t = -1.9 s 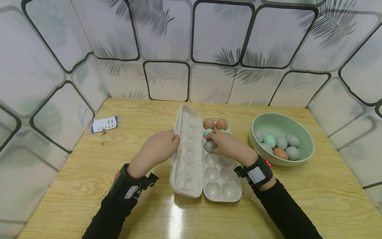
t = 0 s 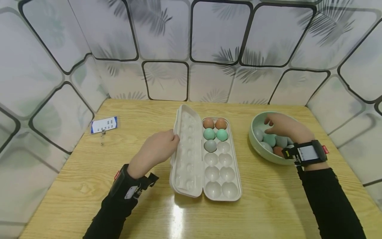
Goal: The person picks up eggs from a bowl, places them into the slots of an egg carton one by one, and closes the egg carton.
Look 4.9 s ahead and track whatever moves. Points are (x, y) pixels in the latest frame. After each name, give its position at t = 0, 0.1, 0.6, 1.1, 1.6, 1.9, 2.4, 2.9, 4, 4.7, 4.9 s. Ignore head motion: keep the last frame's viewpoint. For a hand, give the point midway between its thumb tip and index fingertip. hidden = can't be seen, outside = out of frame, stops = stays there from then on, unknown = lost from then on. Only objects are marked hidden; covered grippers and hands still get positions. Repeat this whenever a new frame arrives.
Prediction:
grey egg: (281, 141) (281, 141) (281, 141) (281, 142) (279, 136) (278, 130) (274, 124) (267, 124) (237, 132) (223, 145) (223, 145)
right hand: (264, 128) (268, 129) (276, 136) (279, 142) (276, 137) (276, 130) (271, 125) (264, 122) (234, 134) (221, 146) (221, 145)

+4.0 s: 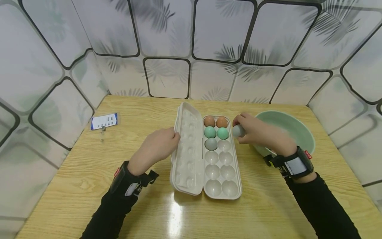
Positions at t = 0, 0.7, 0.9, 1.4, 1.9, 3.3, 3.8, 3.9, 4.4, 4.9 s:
grey egg: (238, 131) (224, 144) stops
grey egg: (290, 138) (290, 138) (290, 138) (290, 138) (290, 138) (290, 138) (282, 132) (282, 132) (277, 131) (278, 129)
right hand: (236, 133) (222, 145) (222, 144) (223, 144) (223, 143) (273, 123) (278, 128) (279, 129) (278, 134) (278, 132)

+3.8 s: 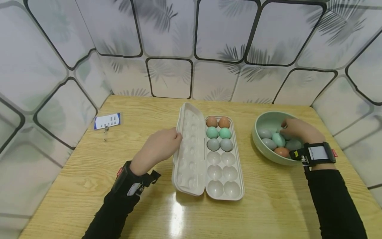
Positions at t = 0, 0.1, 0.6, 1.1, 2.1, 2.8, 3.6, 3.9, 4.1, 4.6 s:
grey egg: (285, 134) (285, 134) (281, 133) (282, 131) (252, 129) (218, 148) (213, 157) stops
right hand: (281, 129) (282, 129) (281, 135) (281, 133) (247, 130) (216, 150) (210, 159) stops

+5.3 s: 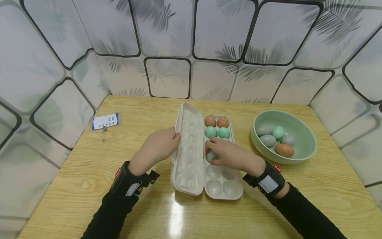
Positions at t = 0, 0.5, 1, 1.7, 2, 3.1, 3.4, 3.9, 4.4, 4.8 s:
mint green egg: (278, 132) (278, 132) (278, 132) (278, 132) (278, 132) (273, 130) (275, 124) (271, 118) (256, 126) (233, 146)
right hand: (209, 158) (208, 155) (227, 135) (268, 118) (274, 127) (272, 127) (271, 124) (266, 120) (249, 127) (228, 147)

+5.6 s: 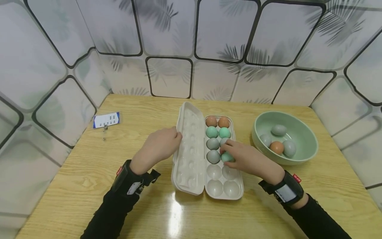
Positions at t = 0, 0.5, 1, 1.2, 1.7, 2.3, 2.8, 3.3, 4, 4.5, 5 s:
grey egg: (279, 130) (279, 130) (279, 130) (279, 130) (279, 130) (279, 130) (268, 132) (268, 130) (269, 123) (262, 113) (234, 136)
right hand: (223, 159) (223, 159) (223, 159) (223, 159) (228, 150) (258, 126) (269, 132) (268, 132) (269, 124) (261, 113) (235, 138)

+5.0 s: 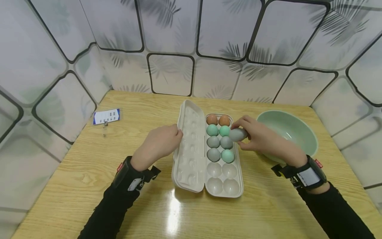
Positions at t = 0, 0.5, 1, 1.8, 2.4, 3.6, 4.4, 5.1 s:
grey egg: (238, 135) (215, 161) (214, 170) stops
grey egg: (290, 147) (290, 147) (290, 147) (290, 147) (290, 147) (290, 147) (288, 146) (281, 138)
right hand: (236, 137) (214, 164) (213, 171) (213, 172) (212, 167) (265, 119) (277, 140) (280, 142)

